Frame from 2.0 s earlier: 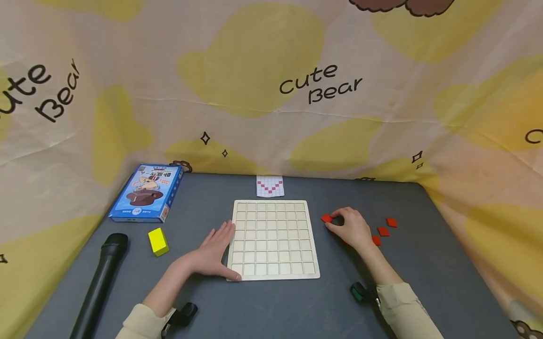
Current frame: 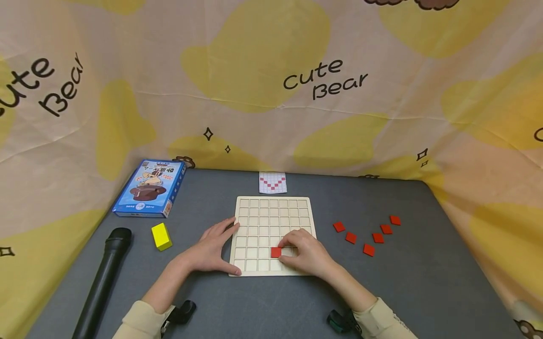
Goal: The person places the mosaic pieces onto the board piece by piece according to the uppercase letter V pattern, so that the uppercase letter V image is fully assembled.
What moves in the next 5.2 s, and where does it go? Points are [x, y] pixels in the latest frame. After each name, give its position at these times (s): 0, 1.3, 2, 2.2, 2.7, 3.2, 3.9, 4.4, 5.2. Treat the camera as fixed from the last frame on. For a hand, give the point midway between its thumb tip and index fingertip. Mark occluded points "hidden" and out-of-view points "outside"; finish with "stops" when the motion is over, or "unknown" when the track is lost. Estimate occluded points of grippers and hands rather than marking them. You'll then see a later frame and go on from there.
red square mosaic tile: [339, 226] [339, 226] [337, 226] [335, 226] [313, 227] [281, 235] [263, 240] stops
right hand: [276, 255] [331, 229] [338, 228] [337, 230] [313, 230] [281, 238] [263, 243] [263, 243] [271, 238]

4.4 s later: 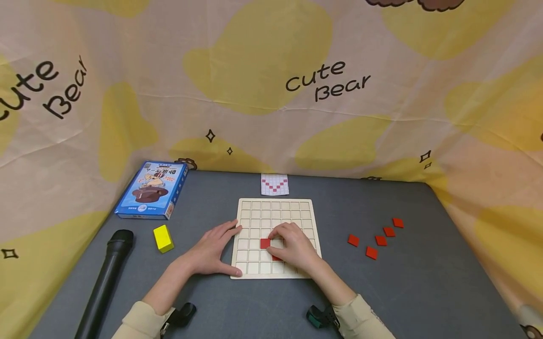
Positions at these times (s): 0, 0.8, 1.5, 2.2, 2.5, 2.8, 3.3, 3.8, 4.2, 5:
red square mosaic tile: [354, 240] [354, 240] [354, 240] [353, 240] [353, 240] [347, 239] [320, 235] [289, 235] [270, 234] [255, 233]
right hand: [265, 245] [273, 240] [329, 235] [353, 243] [352, 243] [346, 241] [319, 238] [288, 237] [270, 236] [253, 233]

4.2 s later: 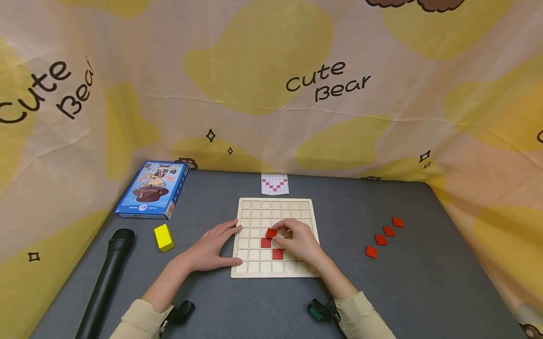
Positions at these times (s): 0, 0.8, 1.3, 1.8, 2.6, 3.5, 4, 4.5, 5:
red square mosaic tile: [271, 234] [255, 232] stops
red square mosaic tile: [371, 252] [371, 252] [371, 252] [371, 252] [371, 252] [372, 250] [350, 242] [311, 229] [280, 229]
right hand: [270, 235] [254, 233] [261, 233] [291, 233] [351, 244] [368, 252] [346, 243] [307, 232] [276, 230]

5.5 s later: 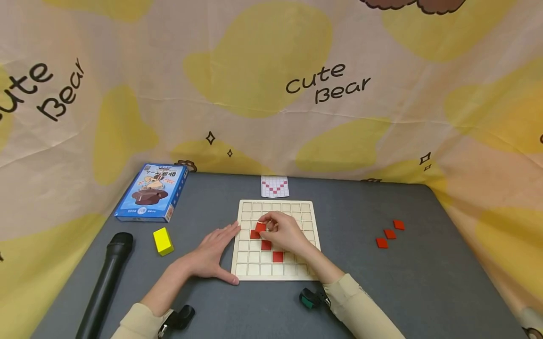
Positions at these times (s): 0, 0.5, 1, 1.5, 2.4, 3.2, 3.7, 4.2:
red square mosaic tile: [260, 227] [247, 224] stops
right hand: [257, 229] [243, 225] [244, 225] [245, 225] [317, 232] [383, 239] [380, 243] [379, 244]

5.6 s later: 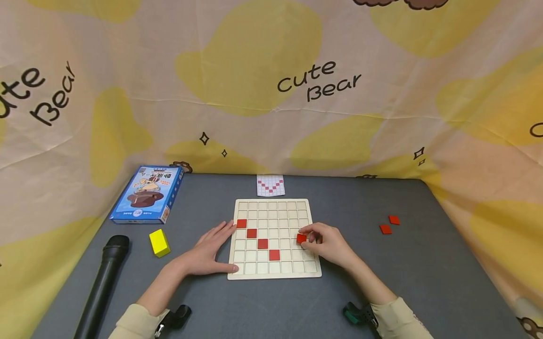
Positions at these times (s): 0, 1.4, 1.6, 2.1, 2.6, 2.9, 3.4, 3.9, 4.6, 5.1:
red square mosaic tile: [301, 238] [285, 243] stops
red square mosaic tile: [385, 229] [385, 229] [385, 229] [385, 229] [385, 229] [386, 229] [384, 230] [375, 230] [336, 227] [309, 228]
right hand: [298, 240] [287, 243] [298, 241] [348, 232] [382, 230] [386, 232] [382, 232] [374, 230] [335, 227] [307, 231]

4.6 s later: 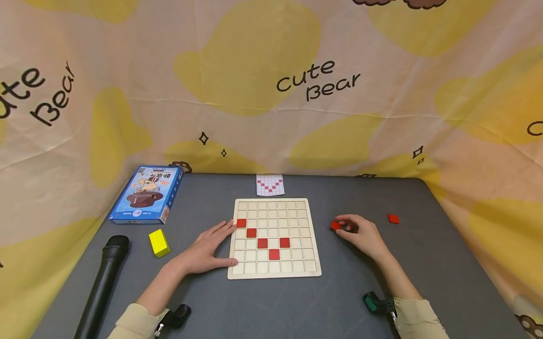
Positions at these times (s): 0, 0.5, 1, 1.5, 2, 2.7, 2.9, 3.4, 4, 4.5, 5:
red square mosaic tile: [335, 226] [309, 227] [295, 231] stops
red square mosaic tile: [394, 218] [394, 218] [394, 218] [394, 218] [394, 218] [394, 218] [393, 217] [393, 219] [381, 218] [353, 217] [323, 219]
right hand: [334, 226] [307, 230] [295, 235] [303, 230] [342, 220] [386, 215] [391, 218] [391, 220] [379, 219] [350, 218] [321, 219]

